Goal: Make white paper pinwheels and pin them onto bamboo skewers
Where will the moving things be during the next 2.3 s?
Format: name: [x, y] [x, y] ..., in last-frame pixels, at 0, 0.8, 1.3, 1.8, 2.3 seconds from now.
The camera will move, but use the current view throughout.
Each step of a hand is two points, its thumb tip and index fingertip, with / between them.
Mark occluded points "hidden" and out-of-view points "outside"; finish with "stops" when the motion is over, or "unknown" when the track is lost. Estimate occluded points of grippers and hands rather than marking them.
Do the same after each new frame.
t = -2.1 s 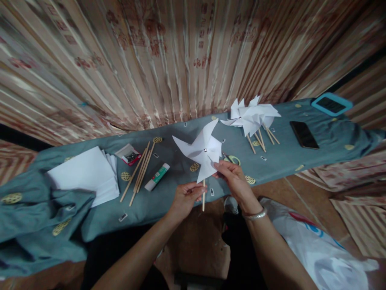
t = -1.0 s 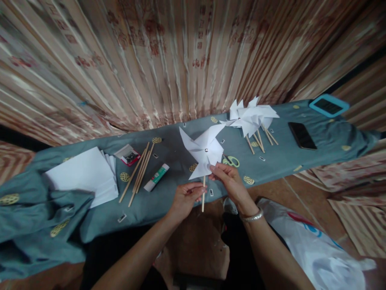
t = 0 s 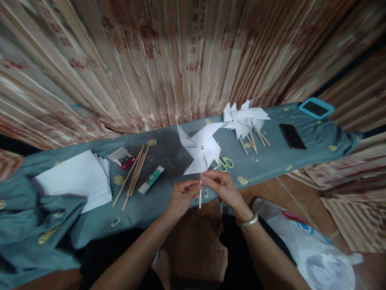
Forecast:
white paper pinwheel on a skewer: [202, 148] [203, 147] [199, 142] [190, 132] [193, 144]
left hand: [207, 184]/[205, 187] [207, 183]/[206, 185] [202, 181]/[201, 178] [201, 188]/[199, 182] [202, 191]/[200, 187]
right hand: [201, 178]/[200, 181] [200, 178]/[199, 182] [194, 172]/[195, 175] [189, 165]/[189, 166] [192, 177]/[192, 179]

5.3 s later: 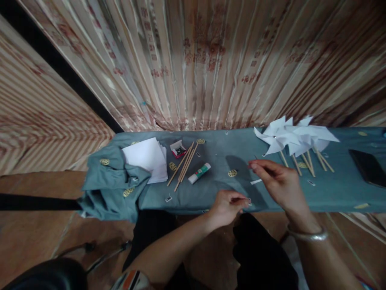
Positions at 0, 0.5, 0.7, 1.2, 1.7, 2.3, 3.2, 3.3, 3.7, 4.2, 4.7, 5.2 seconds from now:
white paper sheet: hidden hidden hidden [142, 157] [140, 157] [139, 157] [193, 126] [222, 126] [238, 157] [230, 175] [233, 181] [229, 178]
green and white glue stick: [200, 173] [200, 173] [200, 173] [200, 173] [200, 173] [200, 173] [200, 173] [200, 173] [203, 169] [199, 164] [198, 168] [198, 168]
left hand: [252, 200]/[253, 205] [247, 208]/[248, 218] unknown

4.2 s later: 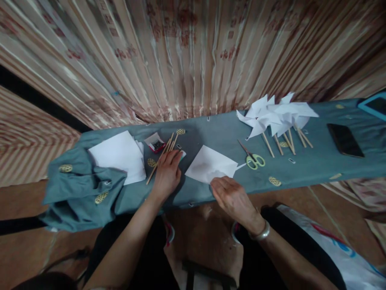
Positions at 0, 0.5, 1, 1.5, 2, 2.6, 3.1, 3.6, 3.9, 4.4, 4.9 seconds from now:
white paper sheet: [210, 166] [214, 171] [210, 169] [209, 171] [209, 174] [204, 172] stops
left hand: [178, 168]/[185, 155] [203, 185]/[207, 182] [214, 200]/[220, 185] [200, 186]/[202, 167] [199, 190]/[200, 172] [202, 195]/[207, 183] [211, 209]/[211, 186] [209, 207]/[210, 184] [208, 206]/[209, 183] [208, 206]/[208, 183] [210, 209]/[211, 186]
right hand: [214, 187]/[211, 189] [226, 185]/[224, 178] [222, 167]/[220, 167] [221, 168]/[217, 166] [222, 175]/[219, 177] [214, 167]/[211, 166] stops

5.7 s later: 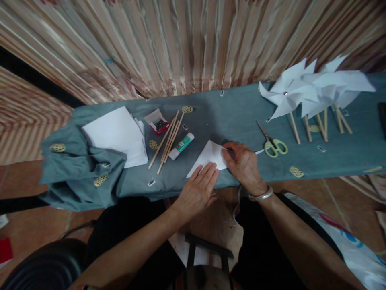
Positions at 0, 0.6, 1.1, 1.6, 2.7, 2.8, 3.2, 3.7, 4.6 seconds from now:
white paper sheet: [210, 155] [213, 155] [215, 157] [215, 159] [221, 146] [224, 145] [231, 149] [225, 161] [224, 166]
right hand: [224, 149]/[222, 147] [220, 162]/[228, 142] [240, 163]/[250, 144] [251, 162]/[258, 143] [271, 143]/[268, 129] [267, 142]/[259, 133] [247, 152]/[241, 153] [242, 159]/[235, 155] [278, 147]/[277, 143]

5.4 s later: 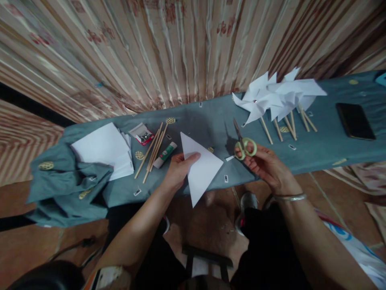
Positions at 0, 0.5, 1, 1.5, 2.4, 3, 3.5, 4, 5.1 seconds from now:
white paper sheet: [200, 168] [198, 167] [201, 168] [201, 170] [202, 170] [204, 173] [208, 177] [211, 179] [215, 185]
green-handled scissors: [242, 143] [233, 168] [230, 175] [230, 176] [231, 178] [233, 179] [235, 180] stops
left hand: [203, 155]/[201, 158] [201, 154]/[201, 158] [205, 158]/[204, 162] [206, 160]/[204, 164] [207, 160]/[205, 164] [210, 163]/[209, 167] [214, 165]/[212, 170] [219, 168]/[216, 172] [223, 172]/[221, 176]
right hand: [246, 148]/[245, 148] [238, 174]/[227, 167] [232, 186]/[226, 184] [230, 187]/[223, 181] [228, 188]/[219, 179] [226, 190]/[218, 176] [228, 191]/[219, 177] [230, 191]/[219, 177] [229, 187]/[222, 175]

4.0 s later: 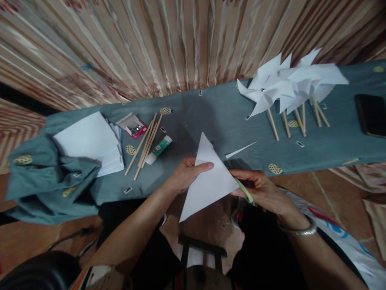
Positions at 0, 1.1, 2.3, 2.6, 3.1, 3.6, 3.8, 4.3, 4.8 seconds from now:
white paper sheet: [207, 180] [212, 185] [216, 189] [216, 189] [215, 188] [217, 190] [217, 192] [217, 190] [205, 167]
green-handled scissors: [238, 183] [238, 181] [237, 177] [237, 175] [237, 174] [238, 175] [238, 175] [237, 173] [250, 155]
left hand: [218, 167]/[214, 172] [222, 172]/[219, 175] [228, 174]/[223, 179] [228, 173]/[223, 178] [227, 173]/[223, 177] [230, 176]/[225, 182] [231, 177]/[227, 183] [231, 176]/[227, 182] [210, 152]/[208, 157]
right hand: [229, 194]/[217, 177] [228, 189]/[220, 175] [230, 183]/[222, 171] [230, 181]/[221, 170] [228, 180]/[219, 170] [229, 182]/[221, 171] [231, 182]/[221, 171] [231, 178]/[220, 172] [243, 160]/[246, 152]

